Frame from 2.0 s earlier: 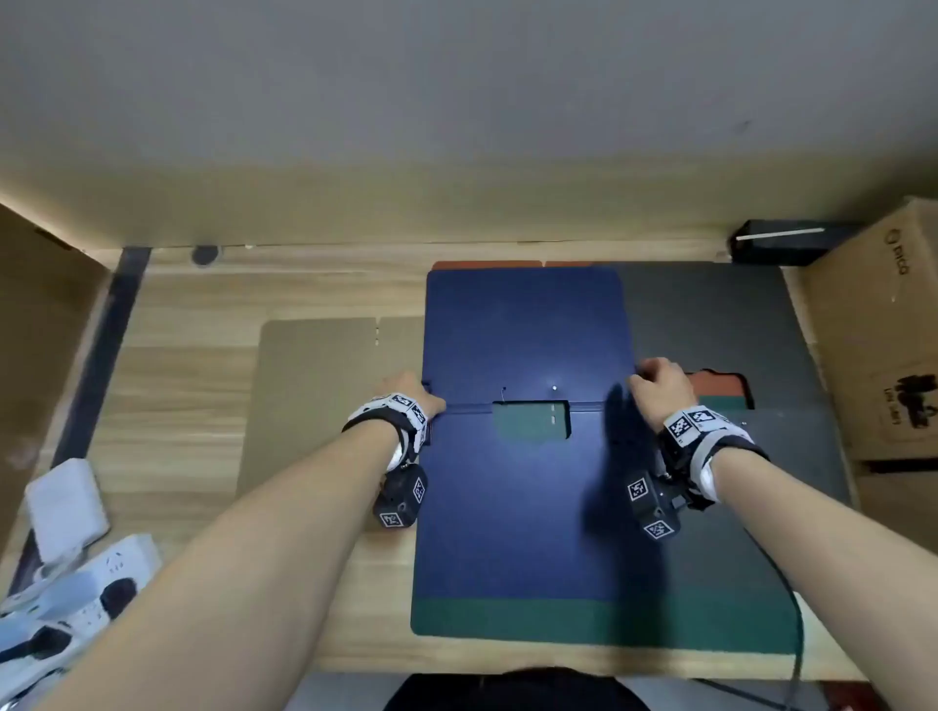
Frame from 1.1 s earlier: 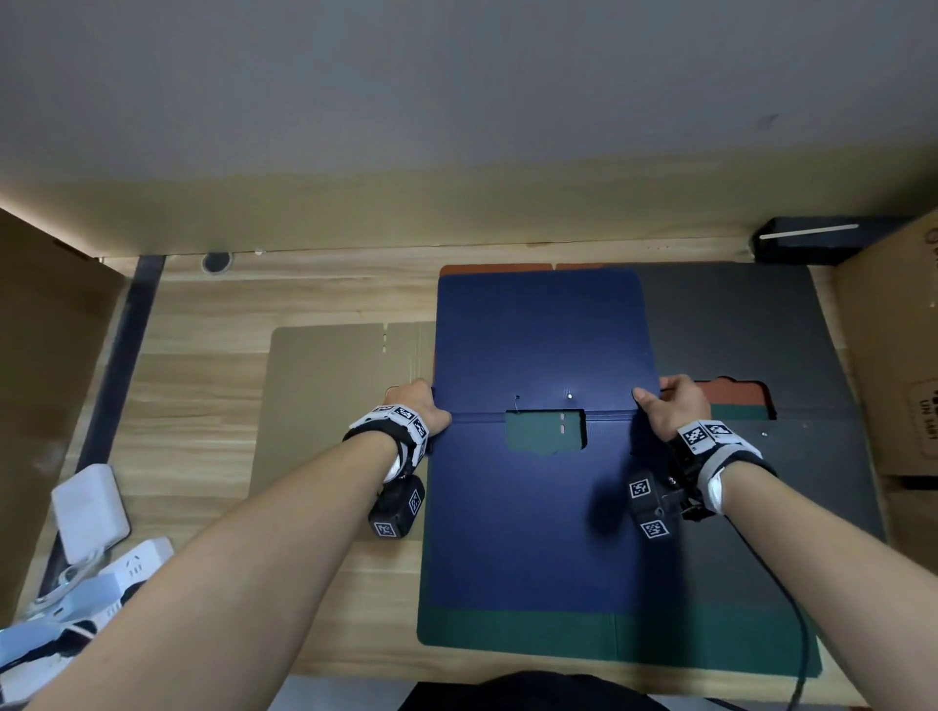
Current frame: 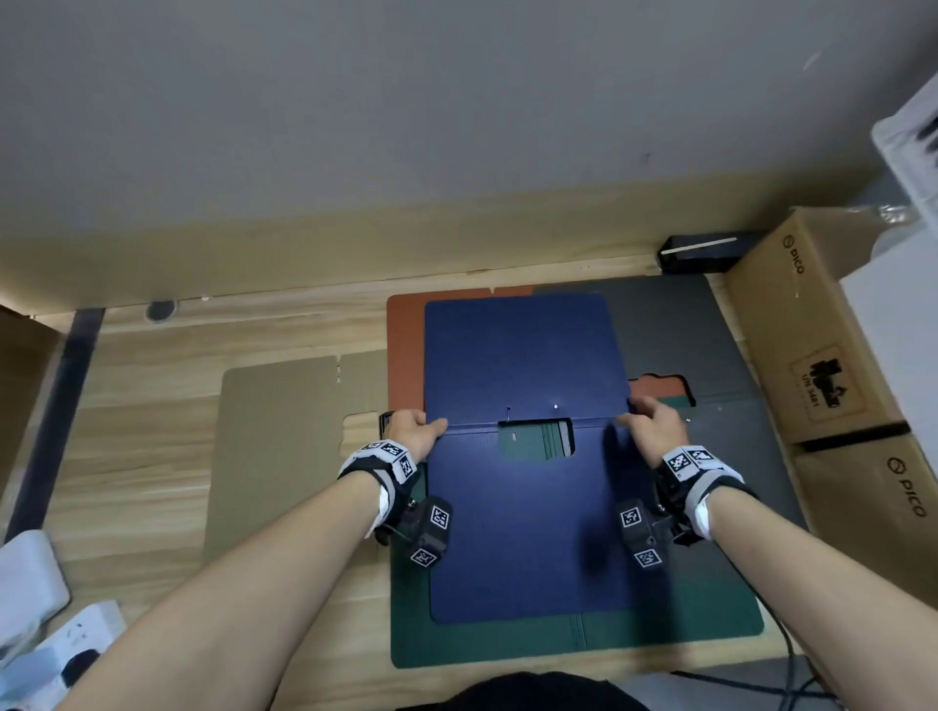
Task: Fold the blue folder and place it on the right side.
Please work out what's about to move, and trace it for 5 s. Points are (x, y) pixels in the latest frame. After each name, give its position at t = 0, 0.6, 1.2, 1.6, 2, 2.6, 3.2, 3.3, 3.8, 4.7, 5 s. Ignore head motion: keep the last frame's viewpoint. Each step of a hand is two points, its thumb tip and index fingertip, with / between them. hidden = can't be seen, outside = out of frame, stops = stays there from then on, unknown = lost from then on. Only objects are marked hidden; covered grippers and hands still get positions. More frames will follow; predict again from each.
blue folder: (528, 440) (422, 448) (360, 327) (357, 340) (397, 416) (412, 423) (426, 425) (426, 423) (411, 431) (500, 426) (492, 422)
left hand: (449, 423)/(435, 432) (331, 388)/(329, 383) (299, 214)/(307, 207) (376, 336)/(385, 331) (398, 481)/(429, 452) (411, 533)/(435, 487) (310, 492)/(271, 474) (312, 491)/(254, 479) (263, 458)/(248, 461) (478, 441)/(482, 441) (438, 473)/(427, 446)
right hand: (617, 421)/(621, 402) (578, 382)/(575, 371) (486, 216)/(477, 115) (534, 335)/(514, 325) (544, 478)/(508, 445) (527, 520)/(510, 482) (472, 488)/(472, 410) (473, 486)/(471, 408) (473, 453)/(478, 402) (579, 424)/(581, 416) (559, 427)/(567, 423)

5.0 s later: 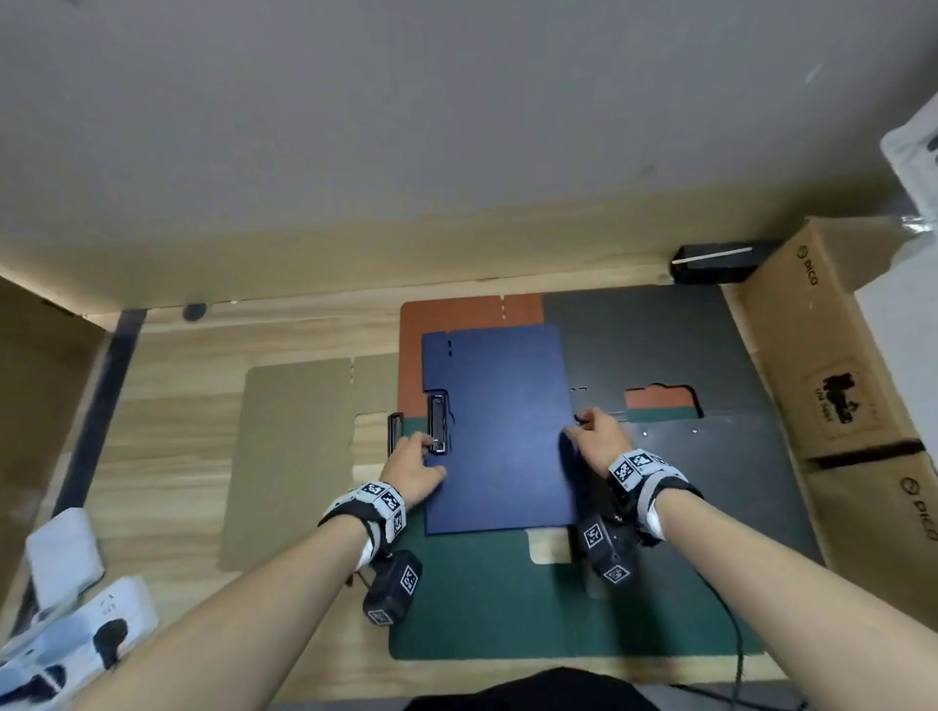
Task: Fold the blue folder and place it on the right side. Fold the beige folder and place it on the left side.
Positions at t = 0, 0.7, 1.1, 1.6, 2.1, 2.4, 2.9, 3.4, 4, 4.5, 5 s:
blue folder: (498, 425) (594, 408) (599, 418) (604, 412) stops
beige folder: (315, 452) (315, 452) (315, 452) (315, 452) (310, 439) (306, 441) (287, 455) (301, 462) (271, 463) (206, 456) (224, 455)
left hand: (441, 472)/(432, 445) (464, 434)/(470, 429) (458, 438)/(464, 431) (395, 442)/(375, 454) (403, 437)/(380, 457) (384, 438)/(370, 453) (335, 437)/(320, 460) (217, 498)/(183, 482) (163, 485)/(144, 482) (67, 453)/(43, 441) (133, 434)/(135, 402)
right hand: (563, 433)/(571, 429) (663, 412)/(660, 408) (648, 417)/(675, 392) (466, 435)/(483, 382) (436, 463)/(448, 396) (437, 463)/(450, 395) (433, 464)/(447, 395) (386, 508)/(378, 435) (382, 509)/(380, 430) (337, 499)/(345, 427) (334, 451)/(352, 422)

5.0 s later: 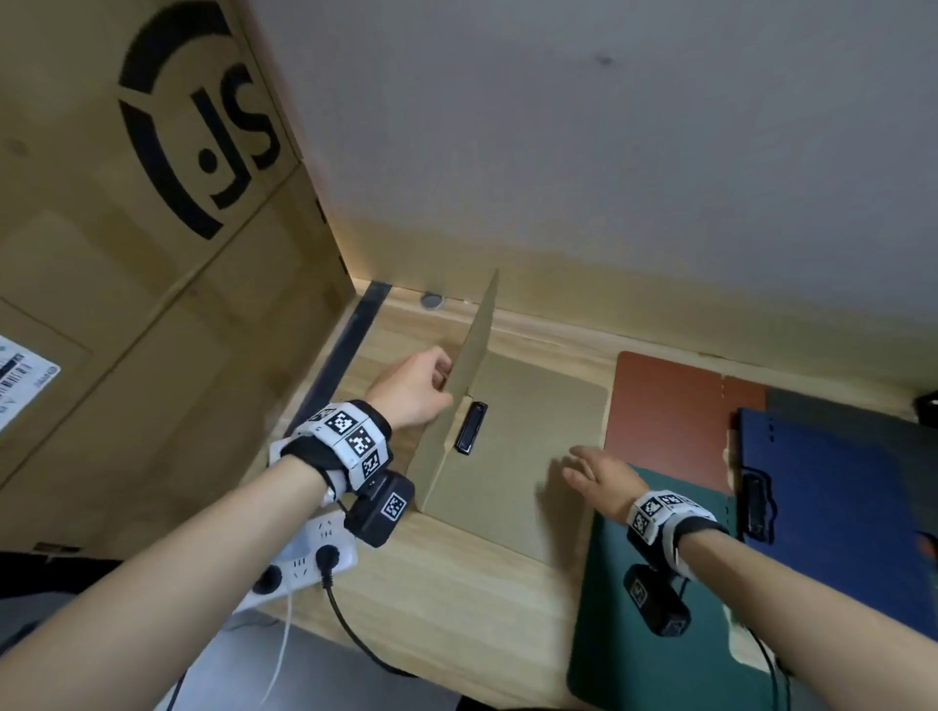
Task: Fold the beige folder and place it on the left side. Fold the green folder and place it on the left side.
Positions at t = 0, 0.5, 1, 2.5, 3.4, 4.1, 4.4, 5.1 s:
beige folder: (501, 440) (532, 450) (520, 451) (847, 540) (673, 475) (482, 451) (482, 448) (488, 444)
left hand: (451, 397)/(453, 370) (495, 441)/(489, 430) (474, 461)/(448, 441) (776, 541)/(762, 527) (616, 484)/(596, 458) (416, 455)/(419, 432) (422, 432)/(418, 432) (501, 439)/(494, 408)
right hand: (565, 469)/(573, 448) (586, 444)/(591, 474) (555, 471)/(588, 455) (893, 576)/(916, 547) (714, 506)/(747, 489) (521, 473)/(542, 459) (518, 469)/(550, 454) (640, 512)/(645, 494)

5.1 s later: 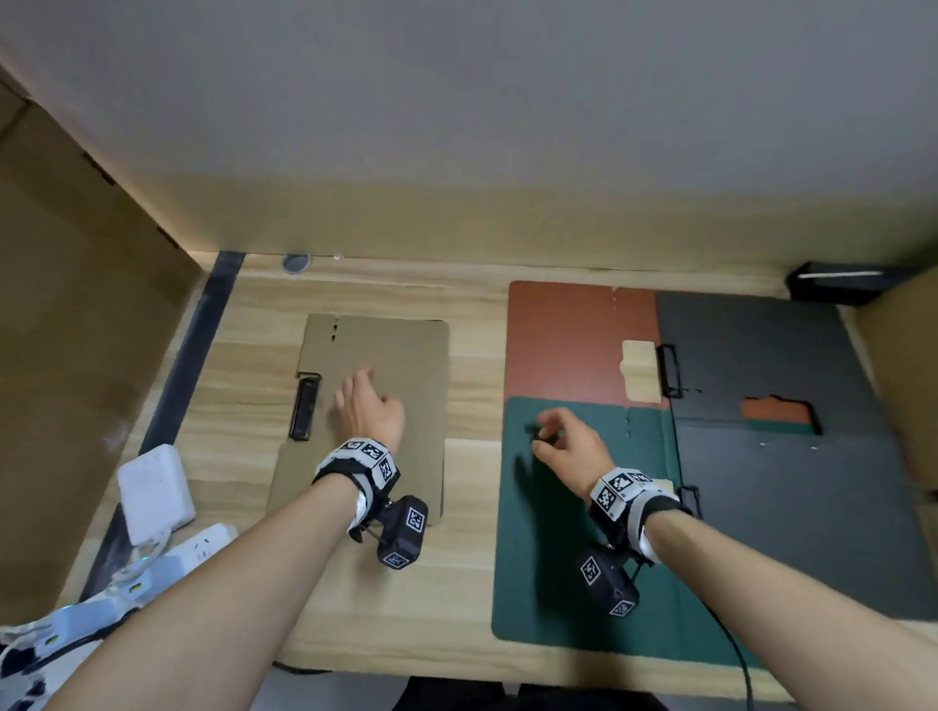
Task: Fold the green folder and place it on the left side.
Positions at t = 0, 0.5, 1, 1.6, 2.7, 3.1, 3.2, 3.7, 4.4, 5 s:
green folder: (616, 535) (616, 535) (625, 527) (593, 517) (582, 511) (562, 519) (545, 521) (480, 521) (579, 544) (563, 522)
left hand: (381, 403)/(369, 371) (628, 460)/(630, 457) (703, 518)/(676, 521) (656, 509)/(633, 505) (498, 500)/(471, 478) (448, 512)/(417, 488) (415, 520)/(380, 493) (342, 521)/(323, 496) (531, 504)/(530, 502) (494, 509)/(480, 493)
right hand: (535, 445)/(539, 426) (738, 488)/(731, 471) (721, 487)/(742, 444) (718, 488)/(750, 434) (676, 564)/(661, 506) (674, 571)/(670, 510) (674, 574)/(671, 514) (594, 574)/(593, 518) (673, 475)/(645, 493) (623, 510)/(638, 511)

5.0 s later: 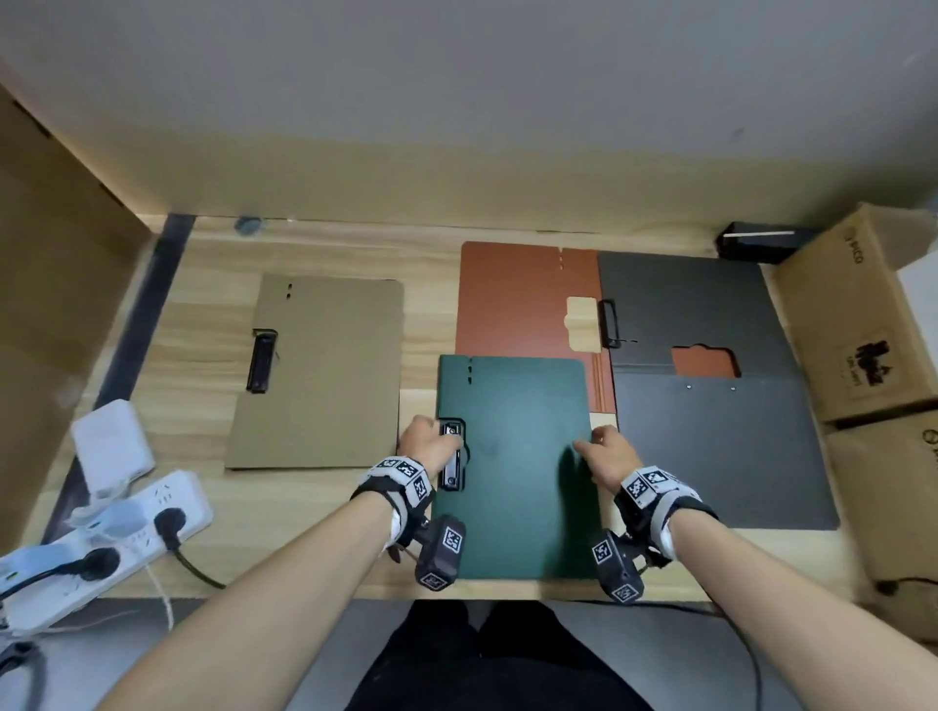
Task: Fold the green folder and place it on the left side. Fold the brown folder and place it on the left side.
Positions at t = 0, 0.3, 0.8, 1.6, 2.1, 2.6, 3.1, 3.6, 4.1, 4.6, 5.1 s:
green folder: (517, 462) (511, 458) (408, 394) (333, 368) (329, 363) (320, 359) stops
brown folder: (532, 305) (532, 305) (532, 305) (532, 305) (532, 305) (532, 305) (532, 305) (527, 332) (524, 333) (527, 332) (548, 336)
left hand: (452, 447)/(440, 434) (470, 419)/(443, 425) (347, 348)/(328, 347) (267, 352)/(254, 338) (275, 344)/(246, 310) (446, 379)/(442, 350) (502, 414)/(505, 371) (532, 378)/(520, 369) (606, 340)/(579, 353) (606, 333)/(580, 347) (597, 328)/(575, 341)
right hand: (571, 447)/(585, 448) (560, 443)/(577, 452) (454, 375)/(471, 384) (377, 361)/(396, 349) (403, 351)/(421, 331) (576, 362)/(577, 333) (616, 371)/(626, 339) (601, 390)/(612, 354) (598, 389)/(614, 350) (605, 394)/(647, 353) (629, 391)/(674, 354)

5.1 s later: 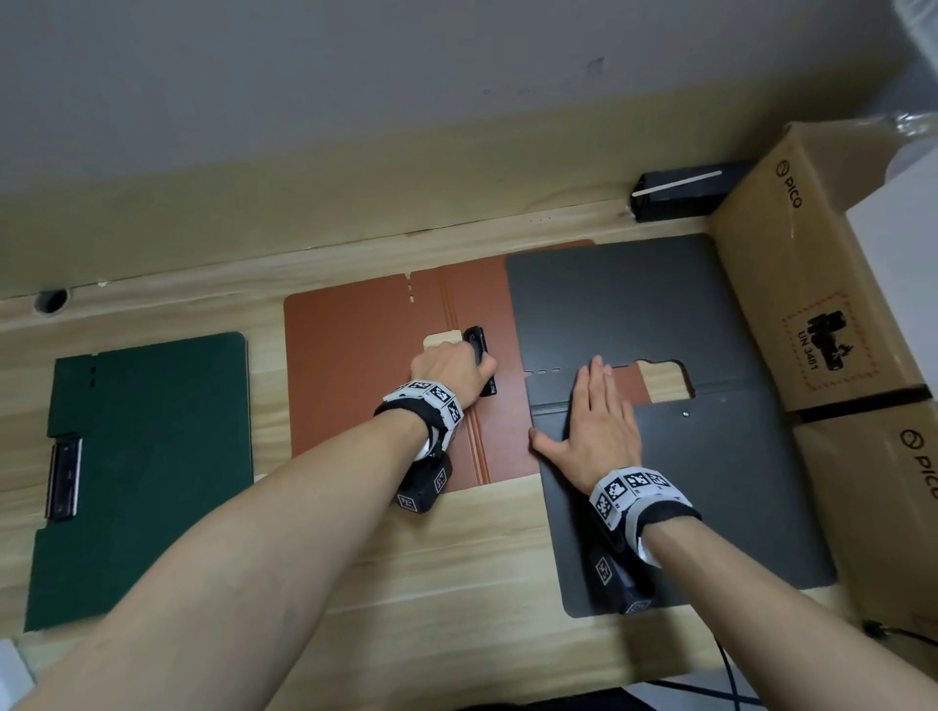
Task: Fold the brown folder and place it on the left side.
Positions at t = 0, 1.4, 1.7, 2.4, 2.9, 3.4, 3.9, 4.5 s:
brown folder: (432, 369) (372, 380) (325, 394) (328, 416) (368, 411) (341, 407) (173, 456) (183, 459)
left hand: (484, 352)/(462, 372) (243, 441)/(216, 431) (123, 457)/(89, 437) (253, 427)/(269, 398) (303, 486)/(257, 431) (256, 468)/(244, 433) (60, 533)/(34, 497) (73, 534)/(40, 495)
right hand: (530, 428)/(585, 366) (464, 452)/(488, 372) (449, 458)/(465, 379) (397, 394)/(402, 407) (416, 439)/(433, 430) (381, 440)/(407, 419) (220, 478)/(255, 451) (216, 489)/(261, 447)

